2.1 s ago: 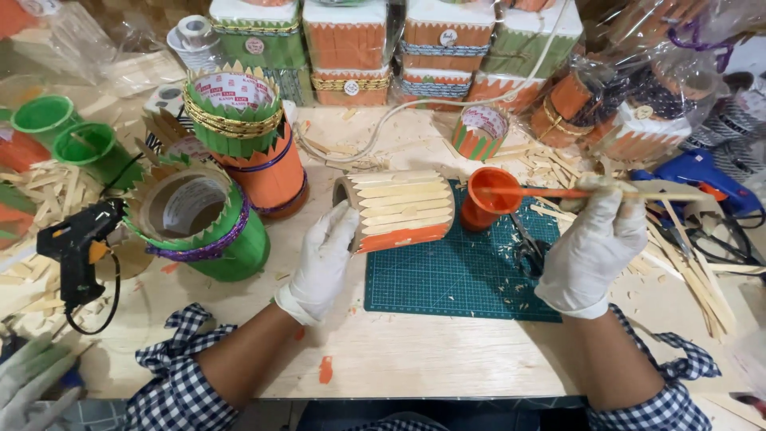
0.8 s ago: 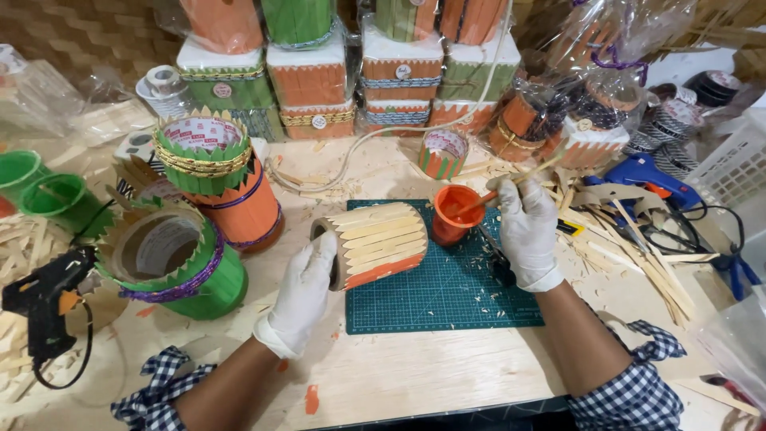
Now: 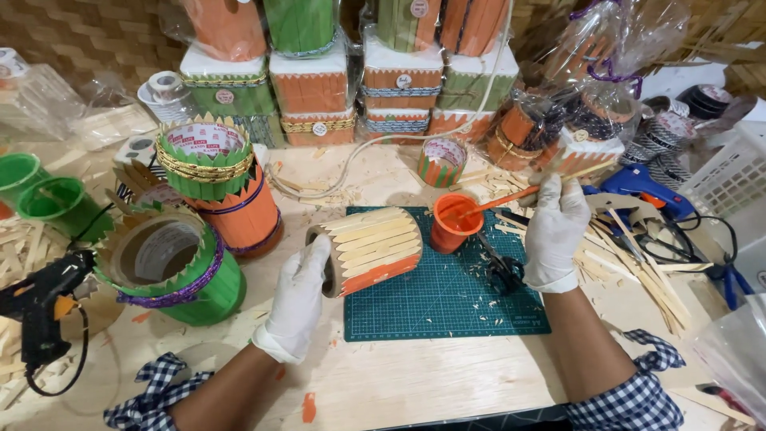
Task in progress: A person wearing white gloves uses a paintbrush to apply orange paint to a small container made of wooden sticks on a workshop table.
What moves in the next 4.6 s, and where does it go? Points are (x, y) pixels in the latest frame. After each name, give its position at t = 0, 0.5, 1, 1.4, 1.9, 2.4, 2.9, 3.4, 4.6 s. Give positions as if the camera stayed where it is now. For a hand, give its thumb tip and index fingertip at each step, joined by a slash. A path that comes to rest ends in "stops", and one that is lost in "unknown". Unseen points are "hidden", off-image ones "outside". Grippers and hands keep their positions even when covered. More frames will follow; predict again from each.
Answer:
paintbrush: (534, 190) (537, 186) (495, 210) (451, 238) (458, 237) (449, 243) (442, 252) stops
left hand: (325, 241)/(334, 254) (327, 248)/(333, 255) (325, 250)/(335, 250) (322, 244)/(314, 274) (323, 253)/(306, 274) (327, 253)/(310, 276) (328, 252)/(314, 279) (327, 253)/(312, 278) (330, 250)/(319, 277)
right hand: (550, 172)/(530, 180) (557, 172)/(541, 183) (517, 193)/(499, 202) (470, 231)/(470, 249) (479, 230)/(473, 242) (464, 236)/(451, 235) (457, 246)/(447, 244) (459, 246)/(447, 243) (469, 244)/(457, 244)

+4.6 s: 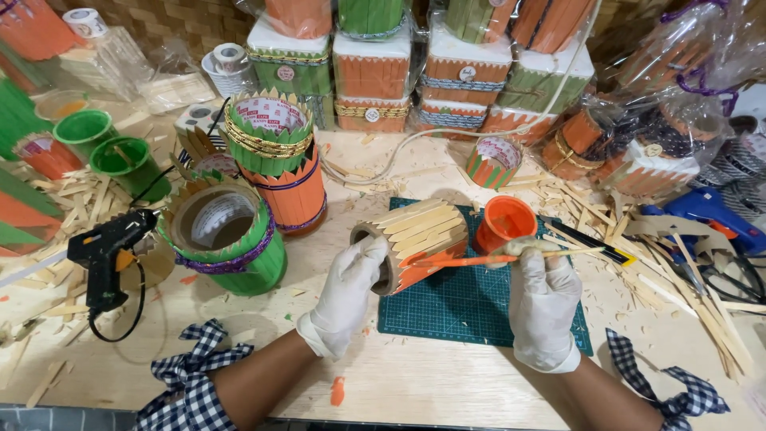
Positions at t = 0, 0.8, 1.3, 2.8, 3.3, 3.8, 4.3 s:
paintbrush: (503, 257) (497, 261) (516, 252) (525, 250) (541, 249) (543, 250) (517, 258)
left hand: (380, 240)/(367, 266) (382, 241)/(369, 265) (382, 244)/(387, 258) (383, 246)/(386, 257) (377, 246)/(383, 250) (372, 244)/(378, 238) (376, 248)/(381, 242)
right hand: (528, 252)/(515, 250) (519, 256)/(508, 250) (542, 240)/(523, 246) (537, 238)/(521, 246) (551, 240)/(537, 247) (556, 239)/(537, 245) (534, 249)/(520, 253)

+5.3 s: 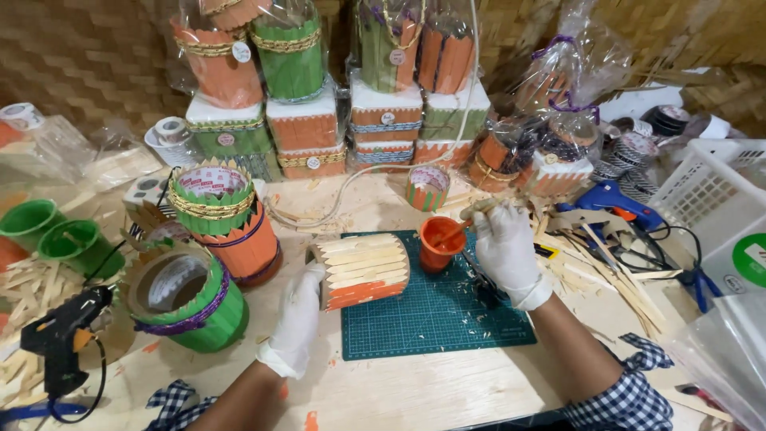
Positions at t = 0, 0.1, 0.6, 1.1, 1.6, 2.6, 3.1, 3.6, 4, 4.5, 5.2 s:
paintbrush: (469, 225) (466, 226) (521, 209) (520, 216) (533, 228) (464, 249) (460, 253) (450, 274) (437, 278) (443, 281) (442, 273)
left hand: (317, 269)/(338, 260) (320, 269)/(334, 262) (326, 246)/(326, 246) (323, 249)/(325, 245) (322, 255)/(338, 265) (314, 247)/(319, 261) (313, 250)/(320, 256) (296, 260)/(316, 255) (299, 257)/(325, 258) (299, 259)/(318, 264) (296, 258)/(298, 278)
right hand: (479, 214)/(467, 218) (465, 216)/(462, 219) (531, 197)/(515, 203) (530, 204)/(515, 216) (547, 220)/(528, 219) (478, 242)/(465, 246) (467, 244)/(451, 248) (468, 272)/(464, 264) (450, 278)/(443, 269) (455, 280)/(446, 274) (461, 274)/(456, 269)

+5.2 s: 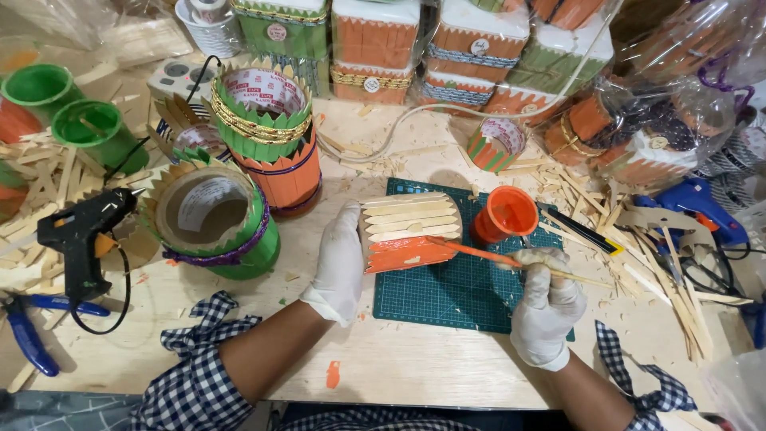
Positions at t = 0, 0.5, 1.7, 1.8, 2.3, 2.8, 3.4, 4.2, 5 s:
paintbrush: (519, 263) (537, 261) (545, 258) (550, 261) (554, 264) (554, 264) (556, 270) (559, 271) (573, 272)
left hand: (350, 206)/(351, 231) (355, 210)/(367, 214) (367, 188)/(371, 188) (371, 188)/(374, 187) (373, 191)/(378, 194) (363, 191)/(361, 189) (360, 197)/(360, 195) (369, 196)/(370, 197) (355, 200)/(354, 201)
right hand: (539, 268)/(543, 267) (562, 256)/(541, 259) (560, 254)/(540, 254) (571, 257)/(546, 257) (575, 259)/(547, 258) (568, 257)/(544, 259) (568, 270)/(542, 266) (565, 271)/(544, 264) (583, 272)/(556, 265)

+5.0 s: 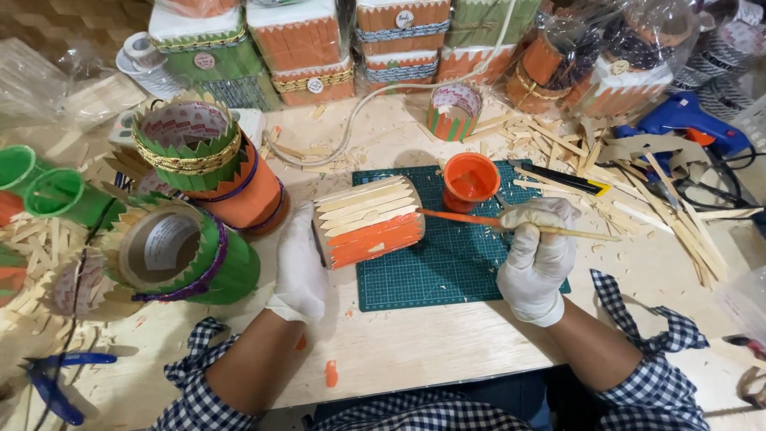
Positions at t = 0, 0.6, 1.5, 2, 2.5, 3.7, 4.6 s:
partly painted wooden stick container: (369, 221) (369, 220) (369, 221) (370, 221) (378, 218) (368, 222) (388, 230)
paintbrush: (517, 225) (517, 224) (514, 226) (515, 228) (494, 218) (527, 213) (599, 208)
left hand: (306, 203)/(311, 203) (308, 205)/(309, 201) (310, 205)/(309, 201) (314, 200)/(309, 199) (338, 209)/(346, 212) (326, 205)/(322, 235) (355, 266)/(374, 254)
right hand: (523, 223)/(503, 222) (521, 223)/(505, 221) (515, 221)/(499, 222) (518, 224)/(499, 225) (517, 209)/(496, 216) (562, 201)/(538, 208) (623, 209)/(603, 204)

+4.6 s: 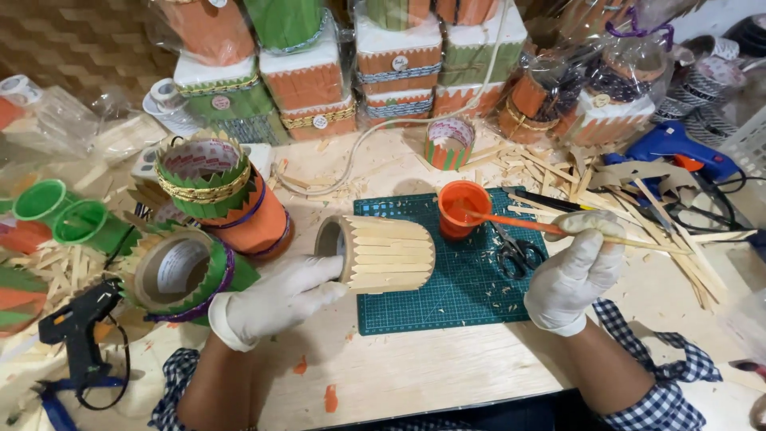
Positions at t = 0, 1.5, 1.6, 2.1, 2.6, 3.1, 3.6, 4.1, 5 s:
partly painted wooden stick container: (378, 254) (370, 246) (365, 250) (364, 242) (359, 235) (354, 233) (370, 231) (372, 188) (372, 236)
paintbrush: (574, 231) (571, 175) (560, 161) (546, 177) (477, 218) (479, 209) (520, 197) (624, 181) (513, 193)
left hand: (346, 288)/(366, 277) (337, 241)/(335, 218) (332, 230)/(320, 260) (341, 232)/(335, 218) (328, 232)/(328, 228) (329, 241)/(318, 233) (343, 240)/(345, 227) (305, 178)/(315, 168) (333, 238)/(328, 224)
right hand: (596, 232)/(578, 228) (585, 159)/(576, 174) (573, 139)/(562, 132) (554, 155)/(529, 170) (491, 204)/(477, 204) (497, 198)/(483, 197) (536, 187)/(523, 191) (670, 181)/(639, 177) (520, 178)/(506, 190)

